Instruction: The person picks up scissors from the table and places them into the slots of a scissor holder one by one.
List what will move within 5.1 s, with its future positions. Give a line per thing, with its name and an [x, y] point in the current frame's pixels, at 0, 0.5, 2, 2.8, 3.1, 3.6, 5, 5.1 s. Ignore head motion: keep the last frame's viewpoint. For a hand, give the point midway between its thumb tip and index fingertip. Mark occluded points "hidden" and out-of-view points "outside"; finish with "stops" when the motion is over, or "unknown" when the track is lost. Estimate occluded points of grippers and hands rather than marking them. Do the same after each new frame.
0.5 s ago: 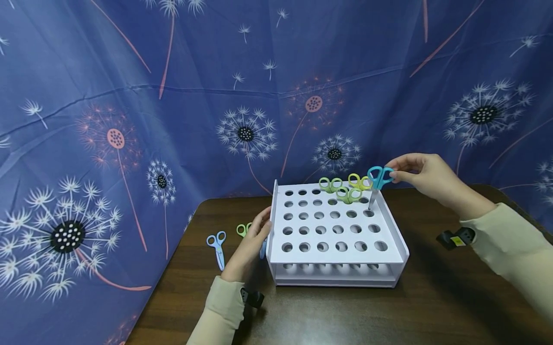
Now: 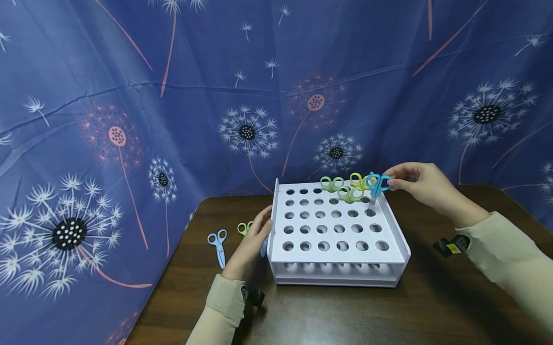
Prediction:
teal scissors: [376, 191] [374, 197] [370, 208] stops
right hand: [393, 178] [389, 186] [383, 199] [384, 199] [385, 200] [382, 201] [394, 199] [396, 201]

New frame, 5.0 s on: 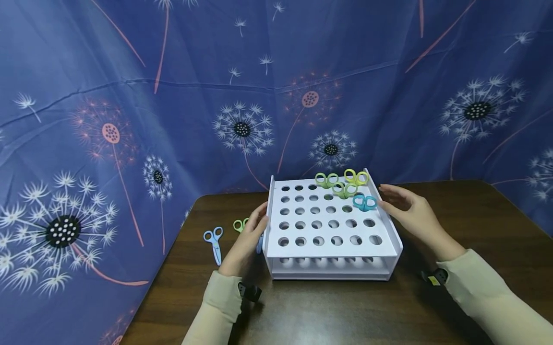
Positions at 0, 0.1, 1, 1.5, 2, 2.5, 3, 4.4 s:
left hand: [272, 211] [272, 211] [272, 210] [271, 211] [267, 210] [251, 211] [239, 210] [211, 231]
right hand: [387, 194] [389, 196] [391, 205] stops

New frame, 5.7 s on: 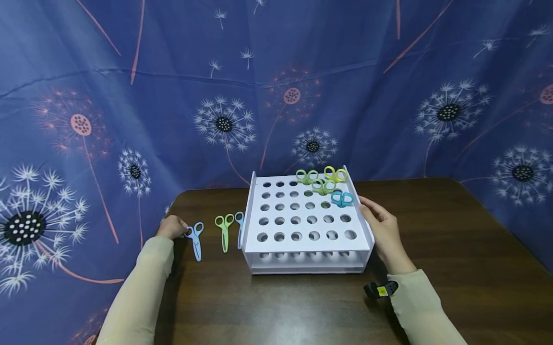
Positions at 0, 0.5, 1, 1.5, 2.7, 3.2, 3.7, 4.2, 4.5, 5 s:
light blue scissors: [195, 240] [193, 237] [197, 230] [194, 226] [183, 214] [183, 210] [185, 208] [186, 205] [191, 200] [196, 193]
left hand: [185, 233] [185, 228] [190, 216] [187, 210] [179, 199] [180, 196] [182, 193] [185, 189] [187, 185] [188, 178]

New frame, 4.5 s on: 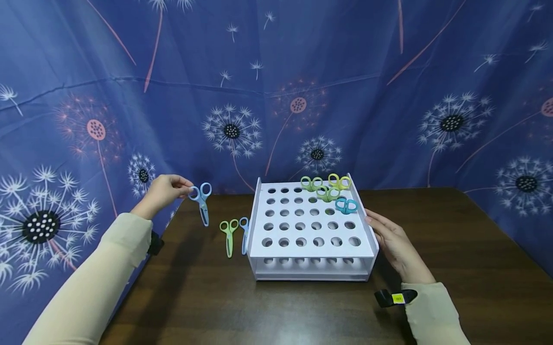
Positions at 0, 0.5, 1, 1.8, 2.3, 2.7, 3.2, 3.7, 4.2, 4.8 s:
light blue scissors: [202, 202] [207, 196] [213, 190] [233, 182] [246, 183] [259, 187] [264, 193] [266, 200] [266, 204] [267, 207]
left hand: [195, 189] [196, 182] [202, 177] [220, 168] [234, 168] [249, 172] [257, 178] [260, 187] [261, 196] [263, 201]

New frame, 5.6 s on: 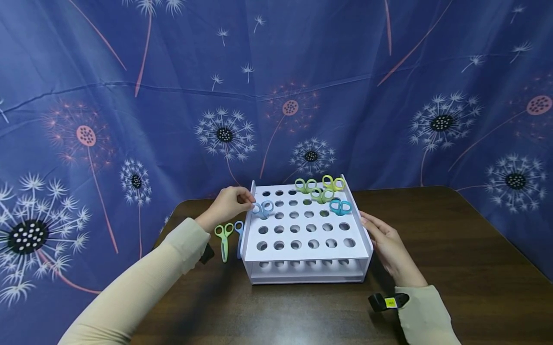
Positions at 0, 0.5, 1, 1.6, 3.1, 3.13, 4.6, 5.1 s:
left hand: [257, 206] [254, 206] [241, 209] [230, 214] [226, 226] [227, 226] [224, 234] [221, 231]

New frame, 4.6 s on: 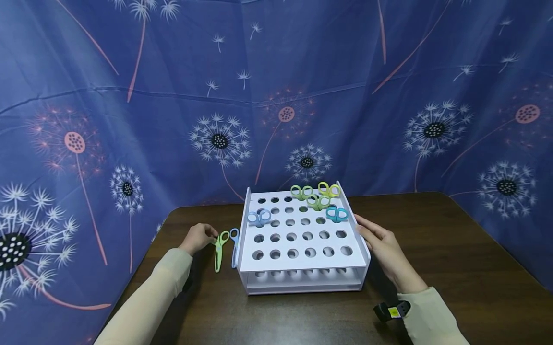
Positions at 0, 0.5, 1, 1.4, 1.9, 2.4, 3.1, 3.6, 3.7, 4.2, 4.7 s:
light green scissors: [219, 248] [219, 248] [218, 248] [218, 248] [217, 248] [215, 248] [212, 245] [211, 239] [211, 238] [213, 232] [212, 225]
left hand: [218, 241] [216, 238] [214, 239] [213, 240] [211, 240] [208, 239] [207, 235] [204, 228] [205, 226] [207, 219] [207, 211]

